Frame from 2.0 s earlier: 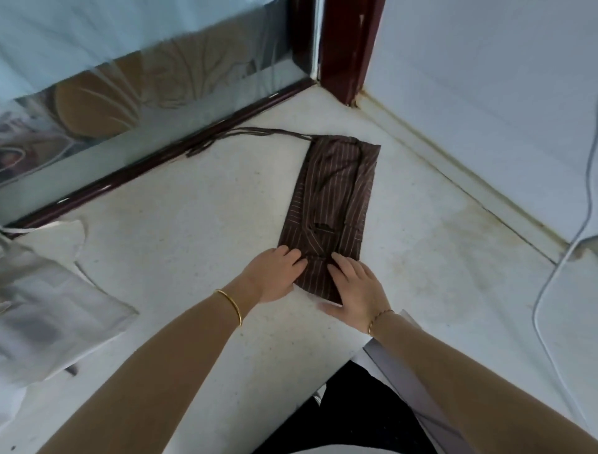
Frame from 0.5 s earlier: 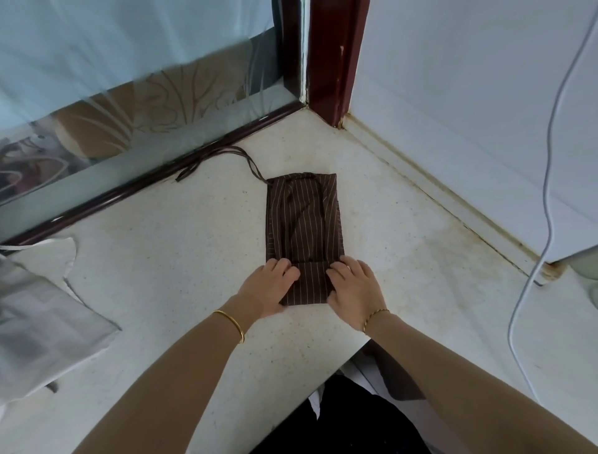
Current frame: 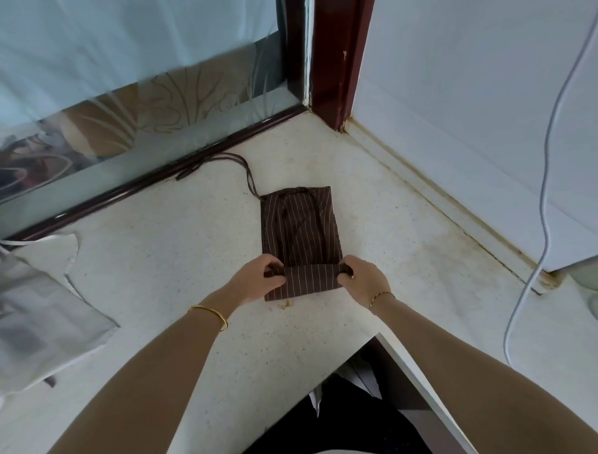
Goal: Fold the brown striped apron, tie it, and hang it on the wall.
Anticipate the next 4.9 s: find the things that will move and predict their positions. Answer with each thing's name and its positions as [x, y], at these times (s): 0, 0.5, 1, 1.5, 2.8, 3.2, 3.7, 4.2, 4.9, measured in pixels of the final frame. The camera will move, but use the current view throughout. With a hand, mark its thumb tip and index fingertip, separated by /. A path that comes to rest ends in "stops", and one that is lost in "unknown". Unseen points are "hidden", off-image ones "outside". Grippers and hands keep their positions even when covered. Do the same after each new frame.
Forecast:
brown striped apron: [302, 245] [301, 255] [301, 255] [300, 251] [293, 267] [294, 270] [297, 267] [307, 264] [315, 257]
left hand: [284, 275]/[283, 265] [278, 267]/[269, 263] [283, 272]/[280, 258] [281, 300]/[283, 262] [268, 264]/[254, 267] [263, 244]/[261, 263] [278, 251]/[258, 258] [246, 248]/[253, 228] [267, 225]/[264, 222]
right hand: [342, 271]/[340, 271] [339, 260]/[345, 268] [344, 277]/[334, 266] [339, 278]/[331, 259] [313, 286]/[308, 261] [300, 267]/[305, 265] [298, 277]/[303, 259] [308, 279]/[301, 264] [316, 276]/[302, 258]

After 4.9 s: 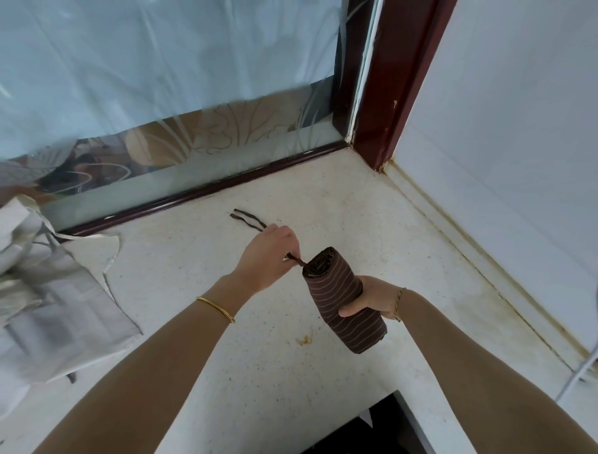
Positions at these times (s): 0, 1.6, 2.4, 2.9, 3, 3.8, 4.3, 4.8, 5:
brown striped apron: [342, 299] [288, 270] [268, 313] [285, 313] [299, 306] [294, 306] [286, 317] [289, 318] [291, 319]
left hand: [299, 259]/[297, 256] [285, 260]/[291, 257] [283, 297]/[282, 290] [287, 288]/[280, 277] [282, 275]/[283, 273] [288, 288]/[288, 305] [272, 308]/[266, 320] [290, 294]/[303, 299] [290, 303]/[306, 297]
right hand: [341, 318]/[328, 297] [298, 260]/[293, 270] [275, 282]/[281, 279] [285, 280]/[289, 283] [293, 272]/[301, 279] [317, 288]/[320, 302] [284, 310]/[292, 308] [289, 309]/[291, 308] [294, 307]/[295, 313]

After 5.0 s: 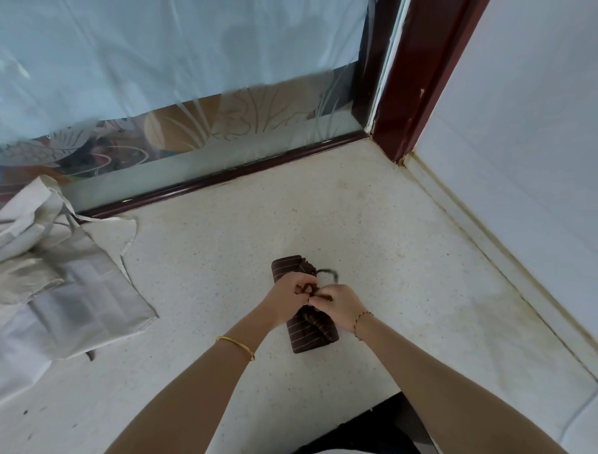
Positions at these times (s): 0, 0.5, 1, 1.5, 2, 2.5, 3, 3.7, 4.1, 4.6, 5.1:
brown striped apron: [306, 310] [305, 308] [304, 310] [306, 311] [305, 312] [302, 313] [300, 305] [293, 316] [293, 316] [295, 310] [297, 310]
left hand: [305, 294]/[321, 288] [312, 292]/[314, 300] [307, 287]/[309, 292] [303, 293]/[311, 287] [307, 305]/[313, 286] [310, 293]/[309, 296] [289, 287]/[282, 296] [310, 296]/[313, 291] [308, 292]/[309, 294] [306, 292]/[307, 292] [302, 305]/[305, 292]
right hand: [309, 298]/[309, 305] [328, 284]/[316, 282] [312, 292]/[316, 289] [320, 283]/[310, 288] [316, 292]/[306, 291] [316, 286]/[314, 295] [336, 283]/[348, 297] [307, 284]/[316, 298] [325, 281]/[308, 281] [311, 286]/[316, 290] [317, 289]/[307, 288]

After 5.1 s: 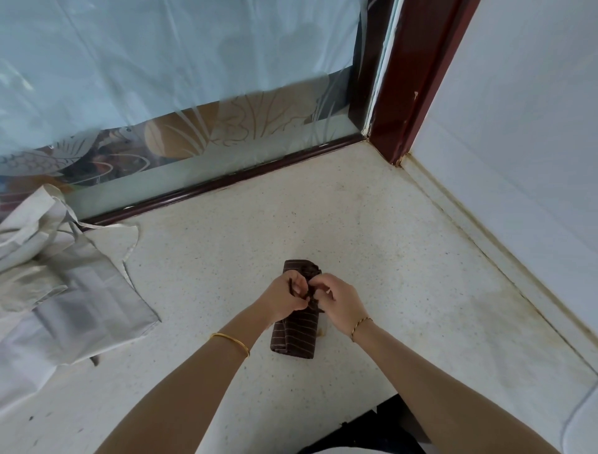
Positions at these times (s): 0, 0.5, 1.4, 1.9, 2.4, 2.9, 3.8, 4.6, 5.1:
brown striped apron: [298, 312] [297, 317] [298, 314] [301, 308] [303, 304] [349, 264] outside hidden hidden
left hand: [303, 306]/[305, 293] [295, 296]/[305, 290] [304, 299]/[305, 289] [291, 303]/[289, 297] [291, 296]/[290, 288] [340, 229]/[347, 220] outside unknown
right hand: [318, 290]/[307, 289] [309, 298]/[305, 299] [317, 301]/[315, 301] [325, 301]/[325, 303] [324, 292]/[322, 292] [357, 230]/[352, 233] outside unknown

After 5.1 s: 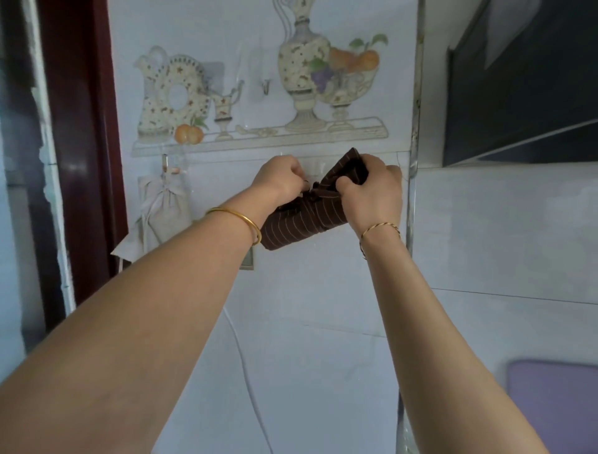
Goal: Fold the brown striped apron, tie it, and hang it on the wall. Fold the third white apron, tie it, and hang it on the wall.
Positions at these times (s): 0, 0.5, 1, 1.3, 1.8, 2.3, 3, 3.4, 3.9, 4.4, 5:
brown striped apron: [312, 208] [317, 204] [317, 204] [319, 206] [315, 225] [312, 232] hidden hidden hidden hidden hidden
left hand: [309, 184]/[305, 182] [307, 176]/[302, 177] [311, 179]/[305, 179] [314, 176]/[311, 179] [307, 198]/[302, 191] [154, 286]/[160, 273] unknown
right hand: [346, 176]/[355, 157] [349, 170]/[352, 163] [352, 176]/[356, 169] [352, 178]/[357, 170] [352, 207]/[370, 179] [174, 304]/[162, 281] unknown

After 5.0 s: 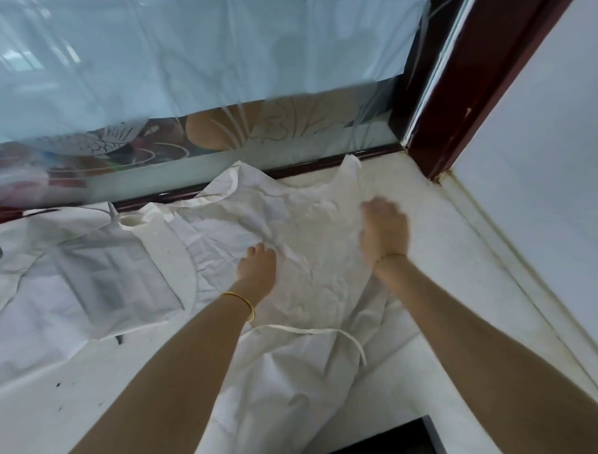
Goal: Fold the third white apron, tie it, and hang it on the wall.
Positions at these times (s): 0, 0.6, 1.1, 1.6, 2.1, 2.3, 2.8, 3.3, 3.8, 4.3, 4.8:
white apron with cutlery print: [290, 286] [336, 291] [337, 291] [339, 288] [355, 265] [336, 250] [301, 262] [291, 274] [292, 274] [321, 294] [321, 326]
left hand: [264, 263]/[269, 249] [280, 319]/[287, 313] [201, 329]/[199, 310] [280, 365]/[286, 340] [271, 282]/[276, 280] [248, 274]/[255, 280] [189, 307]/[192, 298] [266, 271]/[248, 255] [263, 287]/[262, 278] [266, 313]/[268, 290] [272, 313]/[273, 298]
right hand: [369, 224]/[365, 206] [383, 279]/[375, 260] [348, 336]/[342, 293] [338, 331]/[342, 296] [354, 320]/[349, 301] [396, 292]/[396, 291] [312, 197]/[303, 174] [363, 242]/[361, 232] [354, 256]/[360, 236] [384, 175]/[402, 157] [372, 251]/[367, 252]

